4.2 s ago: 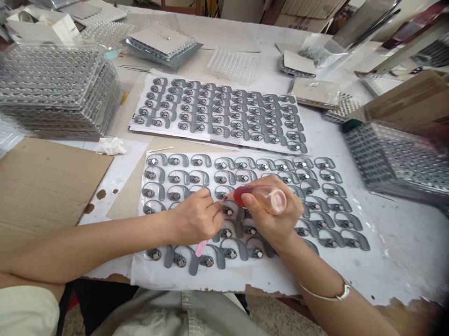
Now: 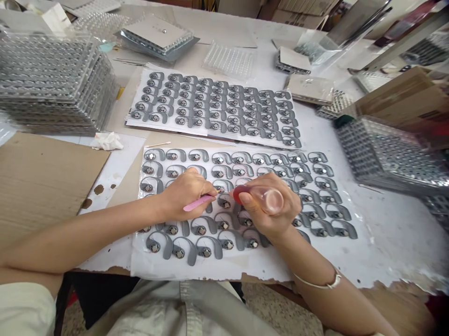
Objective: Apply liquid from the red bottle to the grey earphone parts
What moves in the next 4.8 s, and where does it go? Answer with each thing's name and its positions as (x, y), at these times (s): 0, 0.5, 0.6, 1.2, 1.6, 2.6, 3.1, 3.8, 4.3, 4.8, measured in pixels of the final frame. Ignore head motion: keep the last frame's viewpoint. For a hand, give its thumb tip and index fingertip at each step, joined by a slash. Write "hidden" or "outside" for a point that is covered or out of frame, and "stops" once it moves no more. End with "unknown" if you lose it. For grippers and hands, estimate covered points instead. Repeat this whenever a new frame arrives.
red squeeze bottle: (257, 198) (255, 199) (255, 199) (265, 193) (303, 148) (251, 170) (251, 170) (253, 169) (254, 170) (257, 171)
pink tweezers: (201, 202) (199, 196) (199, 195) (199, 193) (206, 184) (201, 207) stops
left hand: (214, 197)/(211, 205) (215, 194)/(214, 199) (214, 194)/(214, 198) (213, 194)/(215, 196) (218, 178)/(219, 182) (217, 183)/(211, 189) stops
right hand: (238, 191)/(247, 195) (238, 193)/(244, 195) (237, 193)/(244, 194) (256, 186)/(258, 188) (306, 135)/(305, 134) (234, 164)/(241, 172) (234, 164)/(241, 167) (237, 163)/(242, 171) (237, 164)/(242, 168) (241, 165)/(245, 172)

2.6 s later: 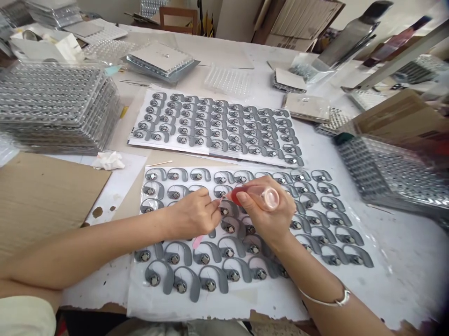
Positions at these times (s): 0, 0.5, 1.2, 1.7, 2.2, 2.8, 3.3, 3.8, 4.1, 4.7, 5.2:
red squeeze bottle: (255, 196) (255, 196) (257, 195) (258, 196) (261, 198) (258, 199) (259, 200) (258, 203) (258, 203) (256, 204) (260, 206)
pink tweezers: (203, 231) (202, 231) (202, 232) (202, 232) (202, 231) (202, 231) (202, 220) (202, 217) (202, 214) (201, 208) (201, 205)
right hand: (237, 189)/(244, 197) (236, 189)/(244, 192) (240, 187)/(245, 196) (240, 188)/(245, 194) (244, 189)/(248, 197) (240, 191)/(249, 196) (240, 192)/(247, 197) (238, 194)/(248, 200) (238, 196)/(247, 201) (237, 196)/(246, 201) (241, 198)/(248, 200)

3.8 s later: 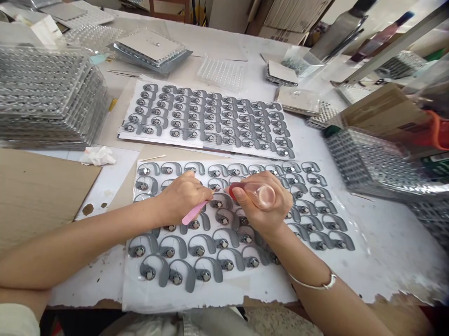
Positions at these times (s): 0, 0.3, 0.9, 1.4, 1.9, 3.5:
pink tweezers: (196, 210) (196, 208) (195, 202) (195, 199) (195, 199) (84, 245)
white sheet of grey earphone parts: (235, 219) (235, 219) (235, 219) (235, 219) (235, 219) (244, 244)
left hand: (206, 198)/(207, 201) (207, 198)/(206, 202) (206, 197)/(207, 202) (207, 196)/(209, 201) (206, 195)/(209, 201) (112, 228)/(114, 236)

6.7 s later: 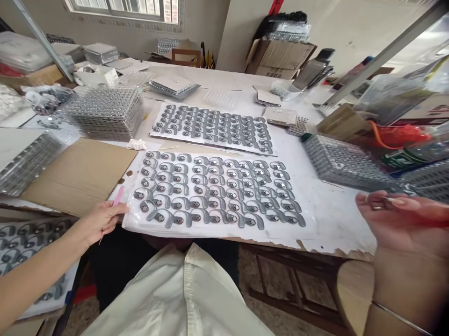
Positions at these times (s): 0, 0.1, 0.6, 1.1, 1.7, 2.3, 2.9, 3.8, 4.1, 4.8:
red squeeze bottle: hidden hidden (275, 120) (227, 115) (211, 136) (208, 143) stops
pink tweezers: (112, 211) (110, 210) (144, 120) (184, 161) (187, 175) (184, 181) stops
left hand: (136, 209)/(120, 213) (132, 211)/(118, 215) (147, 122)/(158, 123) (193, 157)/(199, 157) (192, 165)/(196, 167) stops

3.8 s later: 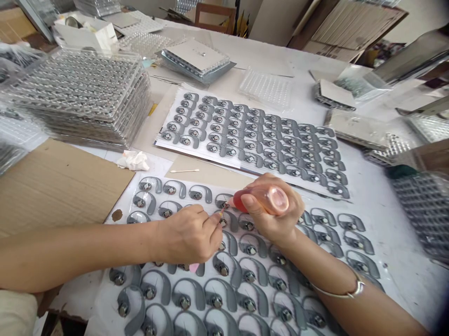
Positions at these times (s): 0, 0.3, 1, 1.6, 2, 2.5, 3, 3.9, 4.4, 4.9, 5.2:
red squeeze bottle: (260, 200) (261, 201) (263, 202) (293, 163) (290, 219) (274, 228) (270, 227) (268, 234) stops
pink tweezers: (199, 258) (199, 257) (198, 258) (198, 255) (198, 253) (197, 254) (198, 255) (197, 252) (197, 245) (198, 231) (199, 220)
left hand: (216, 227)/(218, 226) (216, 228)/(217, 227) (216, 228)/(218, 226) (214, 225)/(215, 226) (213, 226)/(212, 228) (214, 229)/(213, 227) (212, 227)/(213, 228) (213, 226)/(212, 228) (210, 223)/(209, 227) (205, 221)/(209, 222) (207, 216)/(213, 219)
right hand: (239, 193)/(249, 192) (241, 195)/(250, 198) (241, 196)/(251, 197) (296, 139)/(284, 158) (270, 220)/(282, 200) (257, 223)/(267, 210) (251, 223)/(261, 210) (247, 229)/(259, 216) stops

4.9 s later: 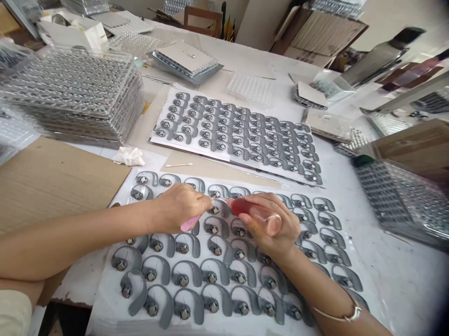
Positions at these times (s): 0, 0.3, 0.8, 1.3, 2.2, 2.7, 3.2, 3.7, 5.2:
red squeeze bottle: (255, 214) (254, 213) (253, 213) (253, 213) (253, 214) (250, 214) (301, 176) (318, 174) (278, 200)
pink tweezers: (194, 218) (195, 208) (194, 204) (194, 202) (194, 201) (194, 201) (194, 198) (215, 221) (219, 235)
left hand: (200, 208)/(203, 210) (202, 203)/(207, 207) (202, 202)/(210, 204) (202, 202)/(210, 203) (202, 202)/(208, 204) (202, 201)/(208, 204) (206, 200)/(210, 203) (226, 210)/(230, 212) (233, 214)/(229, 217)
right hand: (238, 212)/(246, 201) (238, 211)/(245, 200) (238, 213)/(244, 201) (238, 213)/(243, 200) (238, 214)/(243, 199) (236, 214)/(241, 199) (312, 164)/(293, 173) (331, 158)/(310, 172) (260, 193)/(270, 191)

